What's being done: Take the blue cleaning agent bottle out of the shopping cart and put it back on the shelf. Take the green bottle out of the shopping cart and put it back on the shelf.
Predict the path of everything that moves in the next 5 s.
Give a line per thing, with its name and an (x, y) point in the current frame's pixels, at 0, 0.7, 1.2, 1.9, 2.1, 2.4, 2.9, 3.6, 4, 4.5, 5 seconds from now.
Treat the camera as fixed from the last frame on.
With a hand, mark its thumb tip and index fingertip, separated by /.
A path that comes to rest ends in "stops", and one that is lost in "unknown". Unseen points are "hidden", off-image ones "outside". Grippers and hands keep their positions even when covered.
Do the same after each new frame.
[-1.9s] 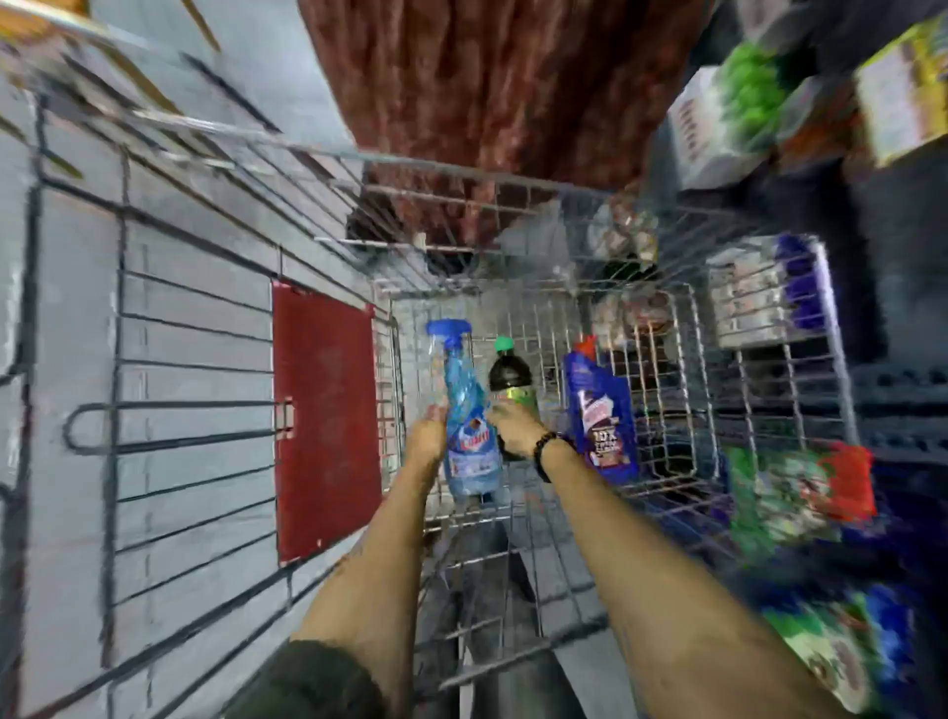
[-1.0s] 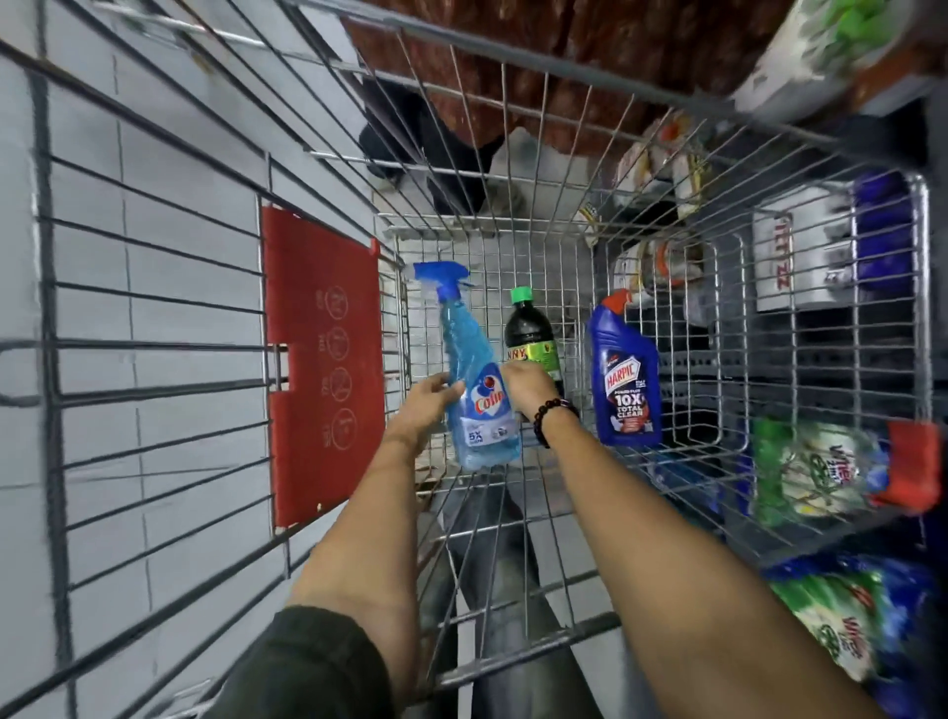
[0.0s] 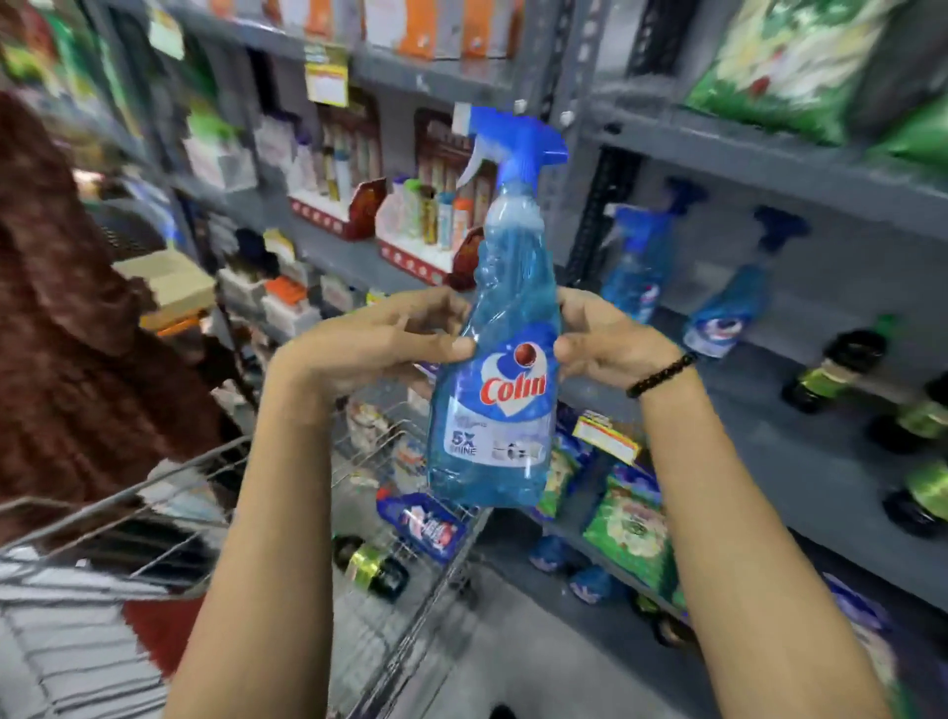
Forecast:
light blue Colin spray bottle: (502, 334) (721, 331) stops
dark Sunny bottle with green cap: (370, 566) (370, 566) (370, 566) (370, 566) (370, 566) (370, 566) (363, 556) (382, 382) (593, 351) (839, 421) (845, 430)
left hand: (470, 350)/(483, 334) (686, 351)/(687, 324) (682, 359)/(679, 329) (365, 529)/(371, 521) (319, 566)/(321, 570) (344, 583)/(354, 577) (340, 574)/(354, 566) (348, 383)/(358, 367) (582, 355)/(567, 324) (810, 420)/(822, 397) (812, 436)/(803, 406)
right hand: (551, 350)/(501, 310) (733, 363)/(732, 337) (729, 374)/(738, 348) (416, 488)/(414, 479) (373, 531)/(377, 527) (366, 547)/(370, 538) (355, 544)/(364, 537) (395, 365)/(364, 360) (624, 354)/(575, 315) (880, 429)/(849, 401) (870, 453)/(878, 437)

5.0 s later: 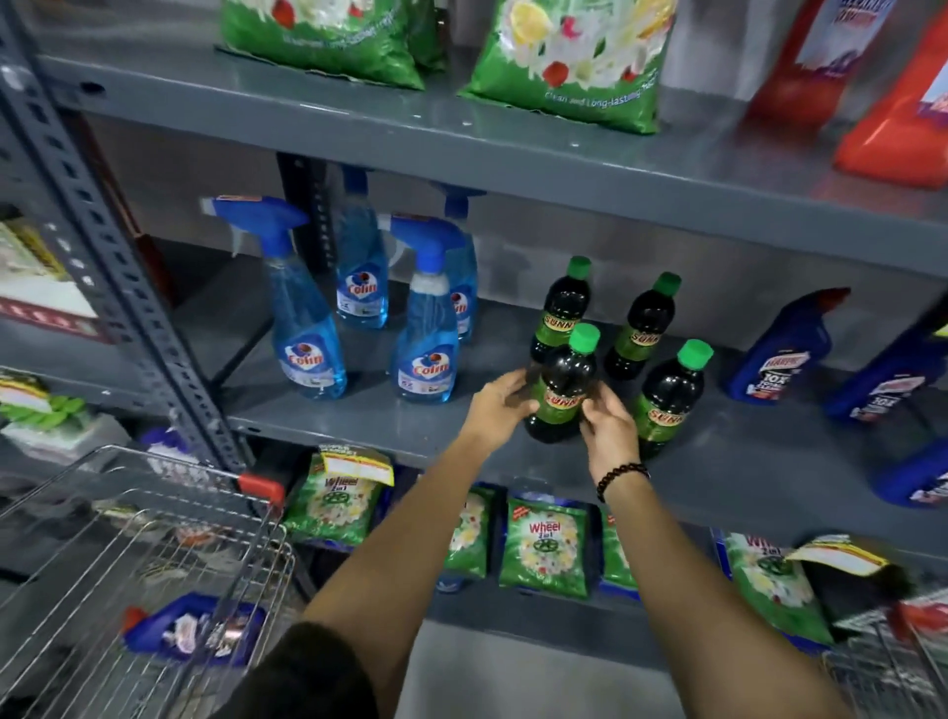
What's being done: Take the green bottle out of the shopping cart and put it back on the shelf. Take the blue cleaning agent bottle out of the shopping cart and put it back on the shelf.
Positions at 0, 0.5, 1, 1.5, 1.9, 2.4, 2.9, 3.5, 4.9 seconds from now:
dark blue Harpic bottle with red cap: (197, 632) (197, 632) (197, 632) (188, 634) (72, 619) (2, 485) (818, 478) (854, 430) (828, 427)
left hand: (532, 406)/(524, 373) (201, 544)/(215, 536) (68, 675)/(93, 669) (158, 652)/(184, 641) (44, 635)/(58, 638) outside (772, 472)/(802, 443) (831, 437)/(827, 411) (795, 474)/(772, 451)
right hand: (583, 405)/(591, 383) (240, 518)/(265, 493) (136, 592)/(143, 595) (180, 602)/(203, 616) (93, 584)/(99, 597) (68, 429)/(127, 394) (911, 498)/(821, 437) (889, 443)/(879, 412) (826, 480)/(823, 461)

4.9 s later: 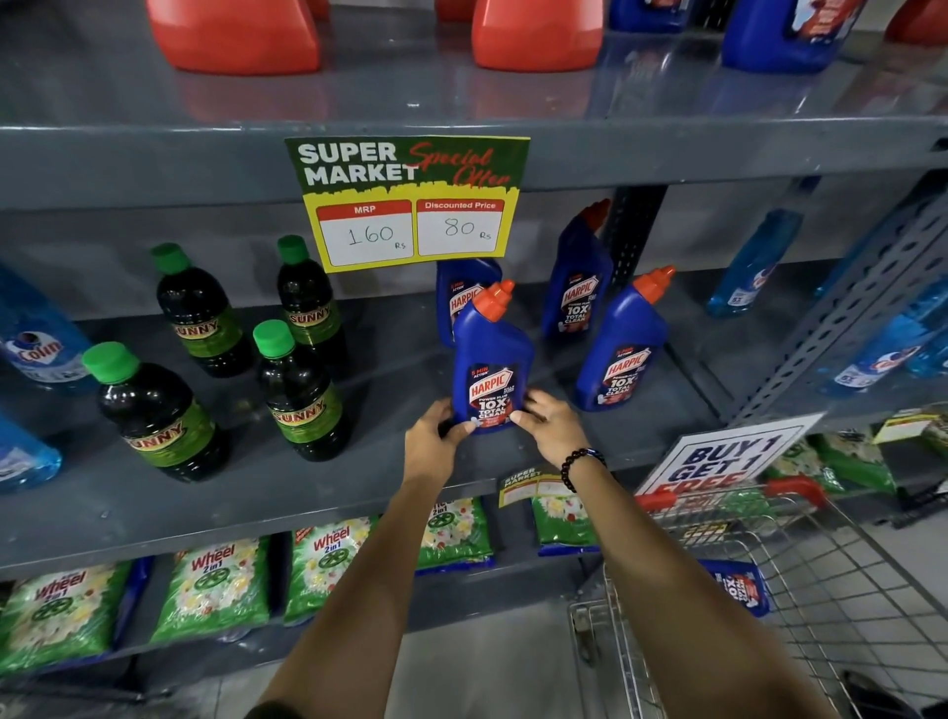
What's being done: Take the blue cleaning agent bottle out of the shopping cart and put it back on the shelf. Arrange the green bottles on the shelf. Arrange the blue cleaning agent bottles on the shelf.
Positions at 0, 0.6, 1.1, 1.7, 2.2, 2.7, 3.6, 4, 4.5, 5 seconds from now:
light blue Colin spray bottle: (18, 452) (18, 452) (18, 452) (18, 452) (18, 452) (18, 452) (18, 452) outside outside outside
left hand: (473, 422)/(458, 402) (462, 451)/(451, 410) (274, 508)/(280, 482) (287, 461)/(283, 423) (297, 450)/(293, 433) (294, 465)/(294, 440) outside outside outside outside
right hand: (510, 416)/(518, 393) (515, 432)/(533, 397) (374, 489)/(406, 455) (310, 463)/(335, 425) (319, 453)/(339, 420) (323, 455)/(347, 416) (27, 524)/(74, 470) (18, 489)/(60, 451) (25, 490)/(53, 468) (22, 494)/(51, 466)

